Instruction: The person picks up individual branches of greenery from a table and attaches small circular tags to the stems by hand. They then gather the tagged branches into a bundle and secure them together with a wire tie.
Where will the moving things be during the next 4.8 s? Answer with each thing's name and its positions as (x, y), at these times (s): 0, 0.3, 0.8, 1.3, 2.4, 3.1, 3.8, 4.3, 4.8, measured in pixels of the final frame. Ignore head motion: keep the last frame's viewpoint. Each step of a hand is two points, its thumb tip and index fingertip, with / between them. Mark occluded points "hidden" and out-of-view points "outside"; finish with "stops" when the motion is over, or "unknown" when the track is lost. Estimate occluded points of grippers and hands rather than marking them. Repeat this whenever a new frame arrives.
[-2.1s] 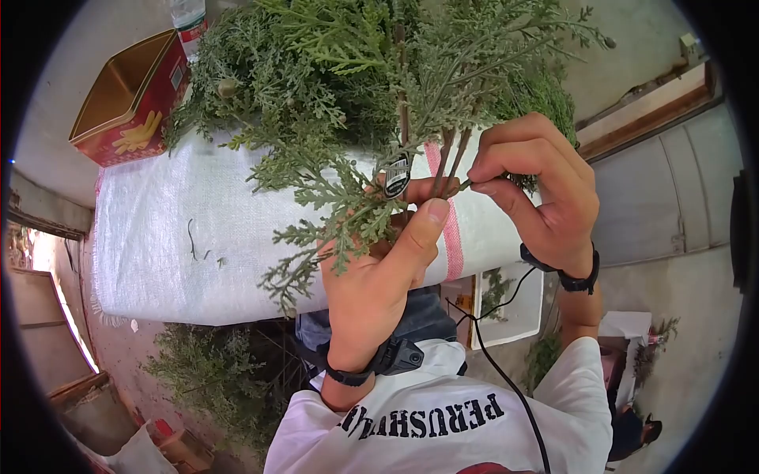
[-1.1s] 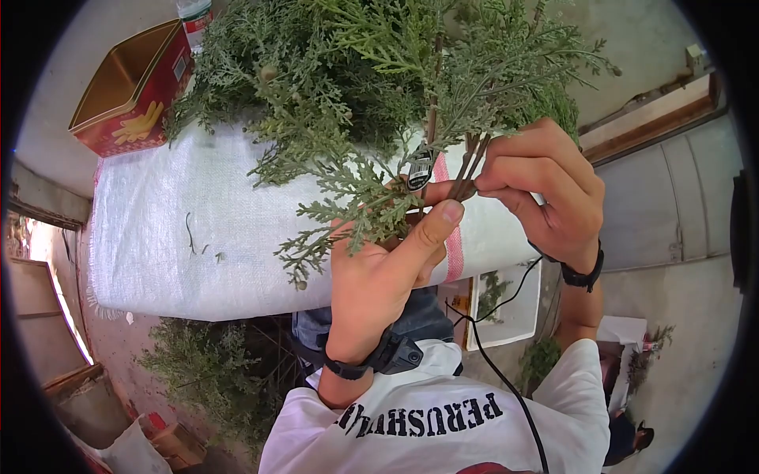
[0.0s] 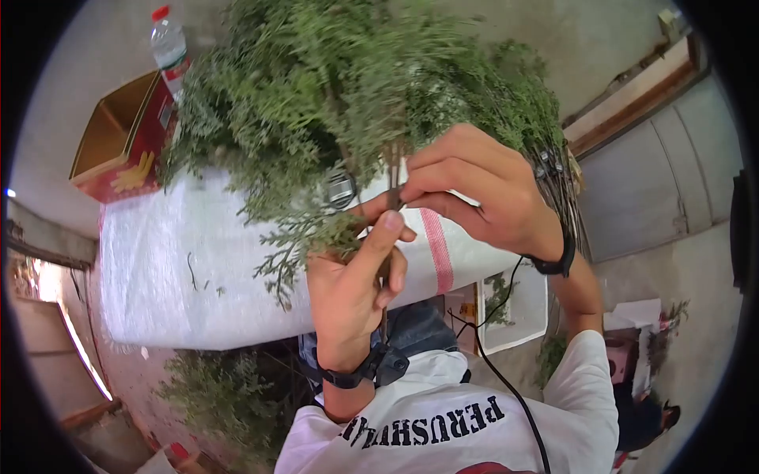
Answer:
long artificial cypress branch with round tag: (362, 178) (315, 187) (196, 212) (155, 270) (344, 216) (354, 220) (373, 225) (372, 221) (369, 212)
small green cypress sprig: hidden hidden hidden (360, 124) (504, 198) (539, 158) (484, 178) (479, 172) (484, 182)
left hand: (395, 212)/(396, 198) (329, 231)/(342, 193) (209, 236)/(219, 204) (179, 315)/(172, 264) (354, 238)/(359, 206) (374, 247)/(360, 221) (412, 254)/(388, 223) (417, 250)/(402, 225) (399, 256)/(377, 230)
right hand: (422, 201)/(417, 181) (449, 102)/(449, 97) (387, 143)/(395, 127) (357, 132)/(360, 113) (507, 201)/(504, 183) (522, 154)/(518, 131) (473, 191)/(455, 157) (454, 192)/(449, 159) (431, 212)/(428, 173)

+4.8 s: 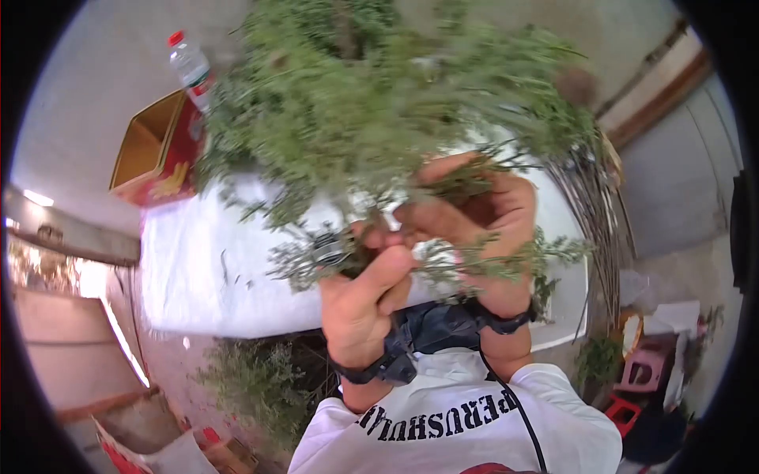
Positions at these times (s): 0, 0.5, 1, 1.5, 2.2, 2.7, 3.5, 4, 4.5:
long artificial cypress branch with round tag: (362, 213) (307, 215) (309, 200) (335, 200) (330, 200) (334, 201) (326, 195) (305, 189) (317, 189)
small green cypress sprig: (508, 218) (508, 218) (539, 156) (512, 110) (465, 105) (462, 109) (478, 122) (512, 141) (505, 164)
left hand: (388, 255)/(372, 230) (322, 227)/(315, 185) (330, 211)/(333, 184) (368, 208)/(361, 199) (378, 209)/(363, 206) (383, 208)/(368, 206) (367, 203)/(341, 199) (336, 196)/(329, 198) (350, 200)/(342, 192)
right hand: (409, 213)/(408, 175) (553, 235)/(560, 228) (557, 196)/(553, 191) (451, 136)/(438, 109) (397, 152)/(390, 124) (405, 155)/(403, 111) (469, 123)/(448, 115) (480, 147)/(454, 131) (495, 183)/(471, 167)

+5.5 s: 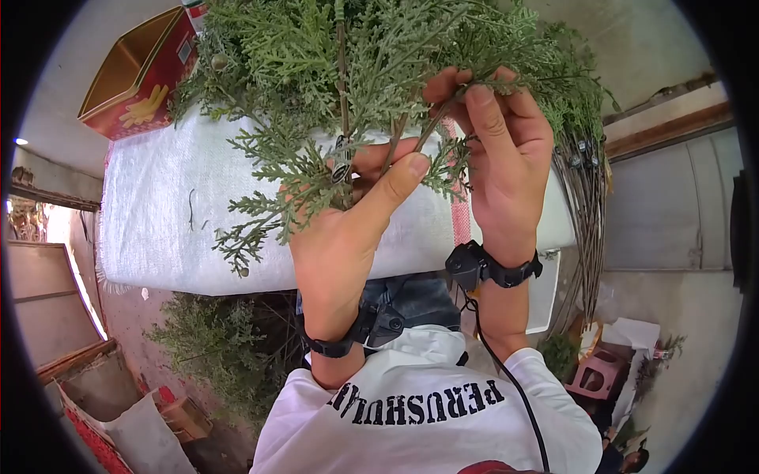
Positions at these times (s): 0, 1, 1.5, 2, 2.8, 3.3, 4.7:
long artificial cypress branch with round tag: (350, 142) (355, 145) (359, 147) (361, 146) (392, 108) (470, 93) hidden
small green cypress sprig: (504, 73) (507, 76) (502, 75) (499, 75) (536, 68) (581, 71) hidden
left hand: (419, 165)/(402, 153) (421, 161)/(407, 147) (418, 171)/(412, 155) (414, 160)/(411, 147) (387, 167)/(370, 134) (452, 159)/(435, 145) unknown
right hand: (475, 95)/(462, 75) (486, 93)/(463, 73) (477, 96)/(461, 81) (460, 103)/(468, 75) (486, 95)/(488, 70) (511, 105)/(519, 71) (557, 183)/(517, 83)

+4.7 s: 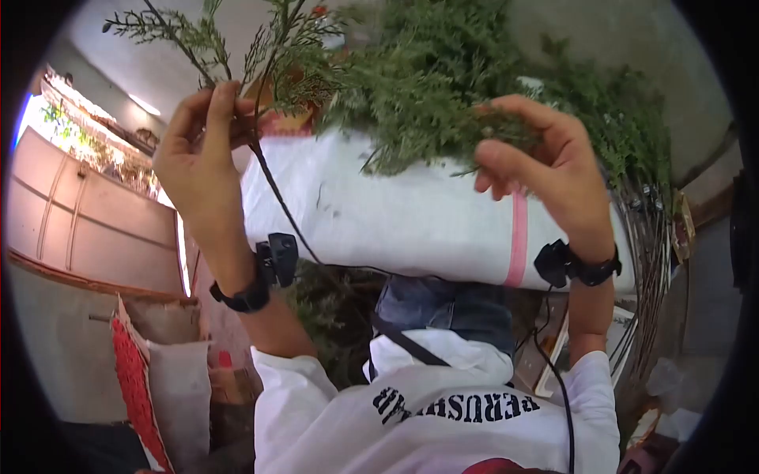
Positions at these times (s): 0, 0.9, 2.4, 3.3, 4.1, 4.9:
long artificial cypress branch with round tag: (243, 83) (439, 238) (455, 271) (455, 279) stops
small green cypress sprig: (504, 130) (624, 239) (502, 286) (501, 292) (497, 296) hidden
left hand: (227, 90)/(230, 87) (424, 257)/(423, 246) (450, 302)/(460, 289) (452, 308)/(461, 292) (452, 306)/(457, 292) (455, 307)/(452, 291)
right hand: (486, 152)/(472, 111) (630, 224)/(613, 200) (486, 290)/(486, 283) (485, 295)/(488, 291) (479, 302)/(480, 294) (534, 299)/(534, 287)

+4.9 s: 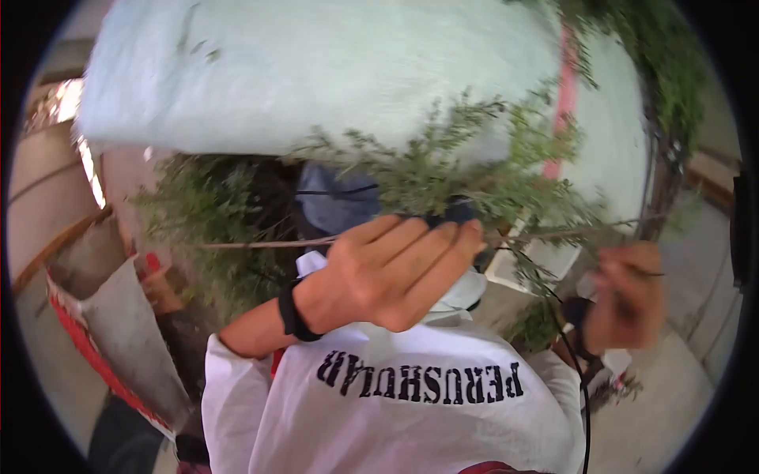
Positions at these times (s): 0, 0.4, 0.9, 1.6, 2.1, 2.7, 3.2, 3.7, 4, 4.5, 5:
long artificial cypress branch with round tag: (463, 201) (457, 229) (423, 216) (446, 269) (480, 238) (510, 205) (511, 183) (495, 172) (490, 176) (481, 178) (477, 175)
small green cypress sprig: (579, 57) (579, 57) (579, 57) (583, 55) (587, 54) (609, 72) (684, 323) (554, 238) (546, 245) (533, 244) (528, 241)
left hand: (461, 247)/(463, 222) (447, 271)/(460, 252) (428, 281)/(445, 256) (427, 284)/(428, 272) (436, 273)/(464, 261) (479, 231)/(496, 214) (480, 205)/(495, 191) (478, 206)/(498, 192) (476, 209)/(497, 198) (466, 211)/(487, 200) (464, 205)/(480, 195)
right hand: (594, 274)/(605, 263) (629, 267)/(639, 191) (268, 349)/(233, 339) (416, 138)/(421, 120) (593, 66)/(597, 38) (597, 79)/(604, 47) (653, 367)/(671, 314) (543, 212)/(542, 195) (537, 217)/(538, 201) (527, 219)/(527, 204) (518, 214)/(519, 200)

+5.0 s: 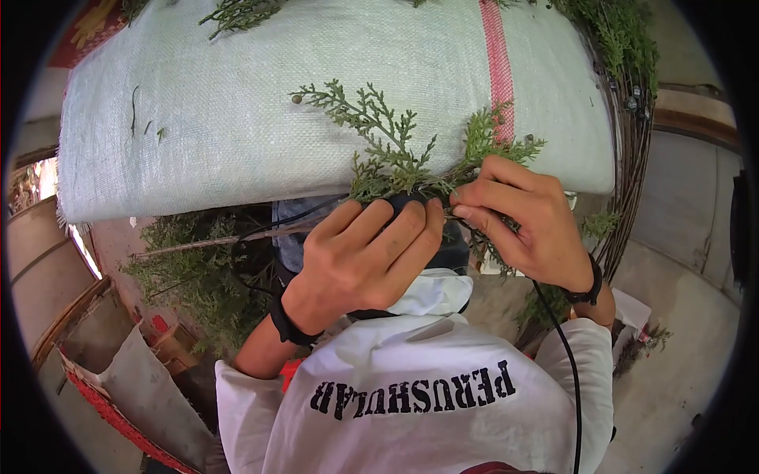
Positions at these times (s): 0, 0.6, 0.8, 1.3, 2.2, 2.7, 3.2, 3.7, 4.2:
long artificial cypress branch with round tag: (417, 187) (415, 186) (416, 199) (441, 225) (272, 182) (252, 178) (298, 196) (378, 227) (401, 226)
small green cypress sprig: hidden hidden hidden hidden hidden (558, 6) (532, 74) stops
small green cypress sprig: hidden hidden hidden hidden hidden hidden (479, 45) outside (697, 206)
left hand: (413, 218)/(424, 206) (410, 226)/(422, 211) (417, 236)/(419, 223) (408, 265)/(452, 250) (252, 236)/(247, 224) (241, 254)/(235, 240) (268, 252)/(268, 239) (326, 270)/(334, 256) (363, 259)/(376, 233)
right hand: (470, 213)/(467, 200) (458, 213)/(460, 204) (462, 230)/(455, 216) (509, 196)/(501, 158) unknown

